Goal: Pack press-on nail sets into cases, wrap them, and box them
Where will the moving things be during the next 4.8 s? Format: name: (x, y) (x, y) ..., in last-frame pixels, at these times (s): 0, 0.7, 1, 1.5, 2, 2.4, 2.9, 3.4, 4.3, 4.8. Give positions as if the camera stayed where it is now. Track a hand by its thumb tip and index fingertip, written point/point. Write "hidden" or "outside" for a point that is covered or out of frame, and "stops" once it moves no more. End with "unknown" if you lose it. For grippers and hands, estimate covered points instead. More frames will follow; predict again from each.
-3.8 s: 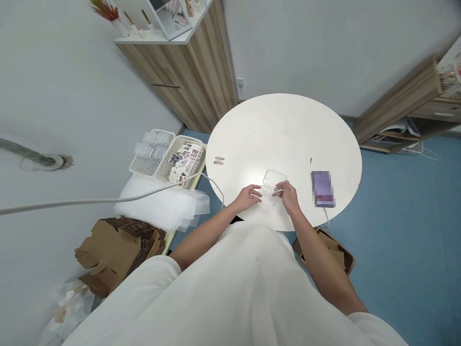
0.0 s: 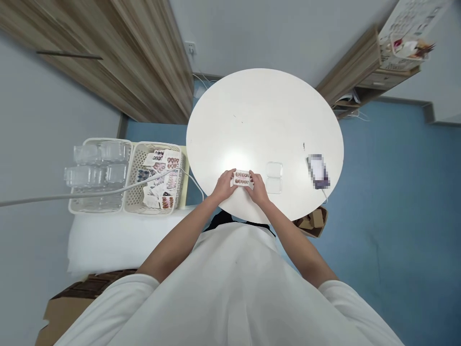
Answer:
clear plastic hinged case: (274, 178) (274, 178) (275, 177) (274, 178) (271, 187) (272, 199) (275, 206) (276, 216) (300, 201) (305, 200)
card of red press-on nails: (242, 178) (274, 184) (275, 185) (275, 185) (272, 196) (271, 209) (273, 219) (278, 220) (305, 205) (311, 204)
left hand: (237, 186)/(238, 170) (267, 193)/(266, 179) (267, 194)/(267, 179) (267, 192)/(261, 182) (265, 191)/(260, 190) (261, 207)/(259, 198) (263, 214)/(261, 202) (266, 213)/(265, 205) (289, 204)/(280, 192) (299, 206)/(291, 200)
right hand: (246, 187)/(249, 170) (275, 193)/(275, 179) (275, 194)/(274, 180) (279, 192)/(278, 180) (276, 201)/(277, 188) (276, 213)/(278, 199) (284, 207)/(282, 196) (288, 210)/(283, 203) (306, 207)/(302, 193) (310, 205)/(305, 190)

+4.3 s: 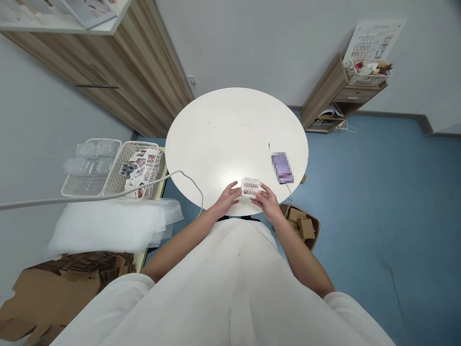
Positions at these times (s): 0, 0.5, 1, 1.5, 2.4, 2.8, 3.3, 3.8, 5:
clear plastic hinged case: (251, 187) (255, 187) (242, 184) (207, 178) (182, 169) (180, 161) stops
card of red press-on nails: (251, 188) (255, 188) (242, 185) (207, 179) (182, 169) (180, 163) stops
left hand: (241, 191)/(239, 183) (250, 193)/(249, 191) (233, 191)/(229, 184) (201, 184)/(199, 178) (180, 177)/(179, 172) (180, 171)/(178, 166) (179, 179)/(175, 173) (165, 215)/(162, 212) (122, 239)/(122, 235)
right hand: (257, 193)/(259, 184) (261, 192)/(263, 181) (247, 188)/(249, 178) (209, 186)/(216, 170) (187, 176)/(195, 167) (183, 170)/(192, 161) (187, 181)/(194, 172) (180, 200)/(182, 193) (135, 232)/(135, 228)

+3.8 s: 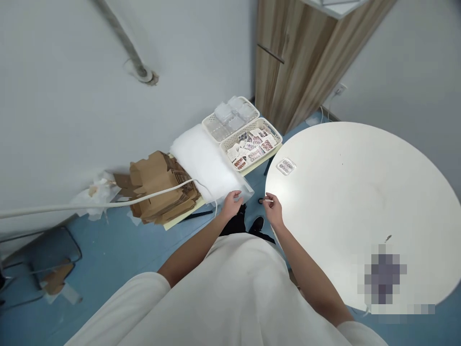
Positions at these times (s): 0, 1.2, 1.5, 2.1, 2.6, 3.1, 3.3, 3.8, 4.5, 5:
white foam wrap sheet: (209, 165) (209, 165) (209, 165) (202, 160) (200, 159) (201, 162) (197, 164) (220, 173) (305, 212) (314, 223)
left hand: (243, 198)/(242, 193) (208, 185)/(208, 181) (208, 171)/(207, 167) (207, 164)/(211, 166) (200, 167)/(203, 172) (195, 171)/(198, 174) (192, 173)/(195, 177) (215, 188)/(211, 180) (276, 209)/(276, 199) (289, 218)/(289, 208)
right hand: (264, 201)/(266, 194) (217, 189)/(218, 184) (211, 175)/(214, 166) (211, 177)/(206, 166) (204, 164)/(209, 158) (211, 166)/(216, 155) (197, 170)/(205, 162) (231, 177)/(231, 171) (314, 241)/(321, 233) (316, 250)/(330, 244)

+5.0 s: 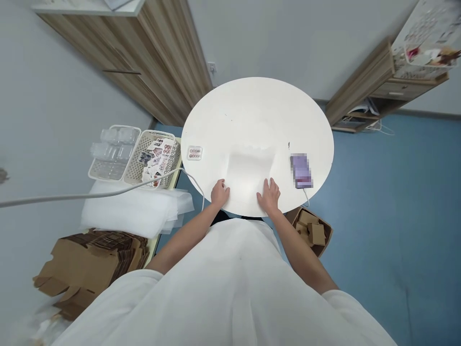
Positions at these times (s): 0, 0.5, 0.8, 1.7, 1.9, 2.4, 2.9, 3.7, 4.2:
clear plastic hinged case: (194, 152) (194, 152) (194, 152) (198, 156) (214, 161) (247, 185) (244, 188) (243, 191) hidden
card of red press-on nails: (194, 153) (194, 153) (194, 153) (198, 158) (214, 162) (247, 186) (244, 190) hidden hidden
left hand: (228, 189)/(224, 181) (233, 188)/(234, 179) (232, 185)/(232, 175) (194, 167)/(194, 158) (207, 173)/(209, 162) (237, 196)/(241, 186) (238, 200)/(243, 186) (238, 193)/(242, 191) (239, 184)/(243, 182)
right hand: (260, 193)/(265, 180) (255, 189)/(257, 181) (253, 183)/(256, 177) (201, 167)/(206, 158) (219, 174)/(221, 164) (254, 199)/(250, 191) (249, 202)/(247, 187) (244, 202)/(246, 186) (255, 186)/(252, 182)

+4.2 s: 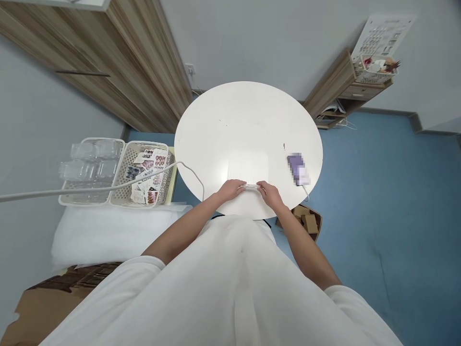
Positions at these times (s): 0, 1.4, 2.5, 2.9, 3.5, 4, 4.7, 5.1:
white foam wrap sheet: (247, 175) (249, 177) (244, 174) (243, 174) (237, 176) (235, 179) (241, 178) (241, 178)
left hand: (245, 189)/(247, 186) (248, 190)/(249, 179) (243, 183)/(249, 180) (246, 188)/(246, 188) (227, 191)/(216, 179) unknown
right hand: (260, 189)/(256, 185) (261, 189)/(269, 180) (248, 188)/(247, 182) (253, 189)/(249, 182) (247, 190)/(247, 181) (242, 194)/(242, 184) (244, 195)/(242, 189) (245, 189)/(244, 185)

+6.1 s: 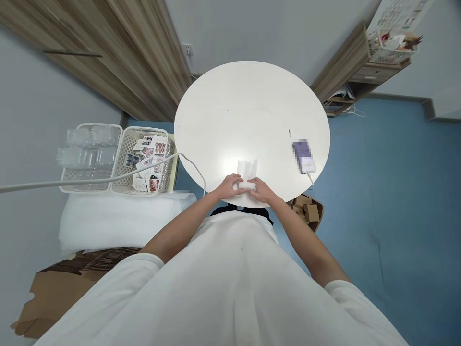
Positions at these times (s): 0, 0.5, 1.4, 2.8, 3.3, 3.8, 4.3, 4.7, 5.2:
white foam wrap sheet: (246, 176) (246, 172) (234, 165) (189, 146) stops
flat brown cardboard box blank: (58, 296) (58, 296) (58, 296) (58, 296) (58, 296) (58, 296) (70, 309) (57, 322) (53, 326)
left hand: (245, 190)/(245, 182) (240, 176)/(239, 174) (229, 176)/(227, 170) (193, 173)/(183, 162) (188, 199)/(187, 192) (135, 262)/(124, 258) (131, 294)/(121, 291) (114, 302)/(125, 296) (113, 313)/(122, 300)
right hand: (249, 191)/(247, 184) (252, 169)/(255, 166) (239, 178)/(239, 167) (199, 170)/(206, 151) (201, 190)/(200, 178) (144, 250)/(141, 242) (118, 263)/(119, 260) (118, 297)/(120, 287) (92, 289)/(101, 256)

